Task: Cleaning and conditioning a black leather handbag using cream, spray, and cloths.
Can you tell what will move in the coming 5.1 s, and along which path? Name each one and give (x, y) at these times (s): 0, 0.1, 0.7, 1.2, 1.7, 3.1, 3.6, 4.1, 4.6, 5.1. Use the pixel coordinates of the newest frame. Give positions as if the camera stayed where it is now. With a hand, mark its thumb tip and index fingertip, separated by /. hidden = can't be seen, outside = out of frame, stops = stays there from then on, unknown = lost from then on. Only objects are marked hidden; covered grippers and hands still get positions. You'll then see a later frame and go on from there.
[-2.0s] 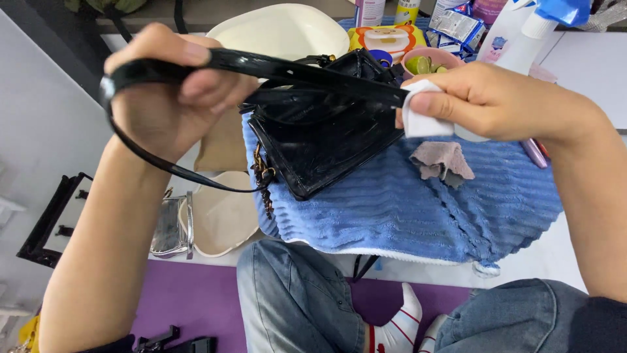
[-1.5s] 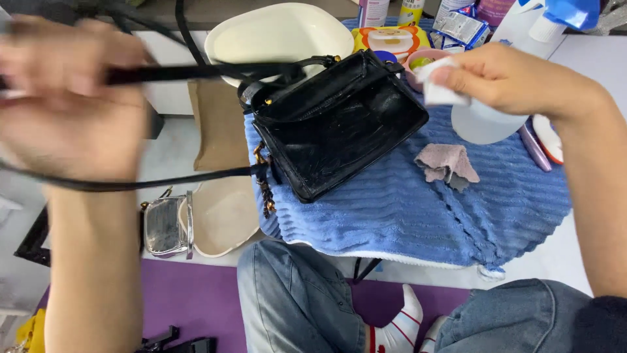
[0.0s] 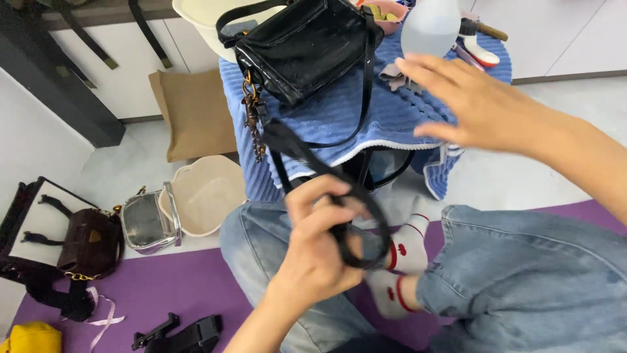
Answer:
black leather handbag with strap: (306, 49) (305, 53) (312, 75) (326, 119) (304, 85) (300, 80) stops
gray-blue cloth: (237, 29) (237, 29) (237, 29) (252, 75) (226, 26) (218, 1) outside (232, 1) hidden hidden
left hand: (355, 237)/(355, 213) (372, 236)/(393, 202) (220, 106)/(213, 62) (256, 45)/(248, 65) (237, 4)/(230, 2) outside outside outside outside outside
right hand: (422, 133)/(403, 69) (428, 170)/(390, 88) (501, 13)/(490, 27) (441, 130)/(451, 124) (450, 114)/(447, 80) (422, 96)/(412, 101) (420, 100)/(407, 103) (422, 102)/(409, 104) stops

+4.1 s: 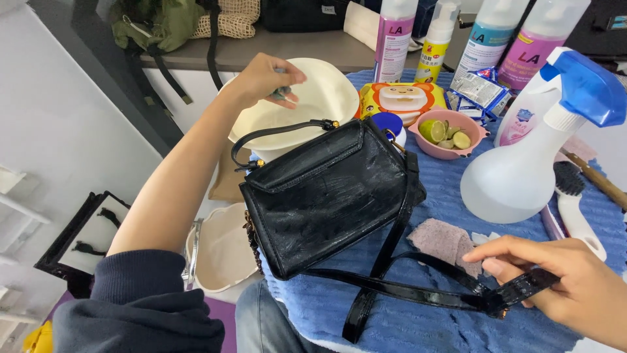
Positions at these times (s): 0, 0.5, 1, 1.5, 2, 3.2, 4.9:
black leather handbag with strap: (328, 199) (329, 199) (327, 199) (328, 197) (330, 196) (314, 247) (303, 232)
gray-blue cloth: (281, 90) hidden hidden hidden (265, 69) outside (440, 249)
left hand: (301, 75)/(300, 79) (278, 43)/(276, 74) (277, 39)/(272, 75) (259, 2)/(264, 32) (272, 81)/(284, 72) outside/(357, 332) (107, 112)/(131, 120)
right hand: (492, 271)/(472, 264) (495, 269)/(476, 265) (498, 271)/(477, 265) (503, 267)/(484, 262) (504, 274)/(484, 259) outside (449, 222)/(363, 210)

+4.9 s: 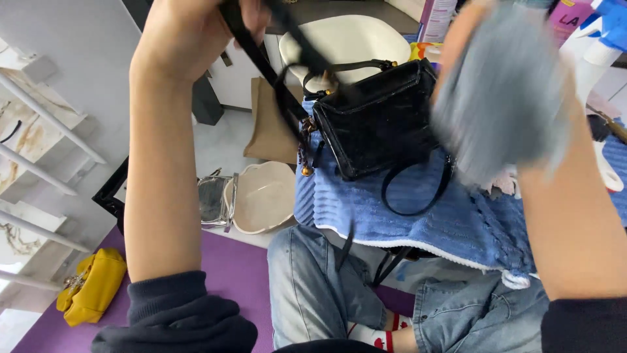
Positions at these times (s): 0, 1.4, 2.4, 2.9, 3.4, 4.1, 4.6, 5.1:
black leather handbag with strap: (377, 120) (412, 119) (393, 108) (387, 113) (389, 119) (394, 117) stops
gray-blue cloth: (500, 98) hidden (325, 149) (330, 199) (351, 298) (453, 193) (462, 242) (468, 208)
left hand: outside/(276, 6) (394, 125)/(420, 58) (310, 122)/(319, 123) (319, 121)/(325, 130) (315, 131)/(326, 131) (379, 201)/(402, 185) (391, 205)/(379, 203) (400, 222)/(388, 169)
right hand: (527, 32)/(447, 70) (327, 132)/(319, 134) (308, 141)/(309, 130) (325, 183)/(317, 183) (346, 282)/(327, 279) (423, 189)/(418, 187) (430, 240)/(418, 230) (456, 222)/(440, 190)

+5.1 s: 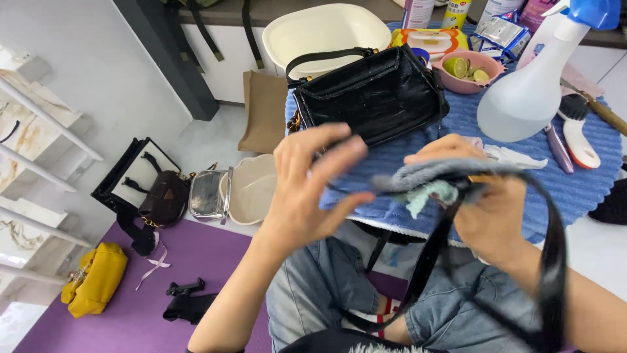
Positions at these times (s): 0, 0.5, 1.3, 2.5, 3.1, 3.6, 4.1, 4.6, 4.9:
gray-blue cloth: (436, 179) (419, 182) (501, 108) (451, 215) (467, 204) (505, 197) (555, 186) outside (594, 183)
left hand: (375, 196)/(359, 144) (413, 203)/(410, 190) (469, 102)/(461, 113) (448, 242)/(448, 225) (426, 236)/(428, 229) (399, 254)/(401, 245) (392, 270)/(392, 262) (384, 283)/(384, 273) (334, 264)/(355, 261)
right hand: (425, 193)/(411, 164) (423, 188)/(410, 175) (521, 142)/(504, 131) (459, 214)/(430, 206) (481, 201)/(447, 203) (506, 198)/(489, 196) (574, 182)/(555, 171) outside outside

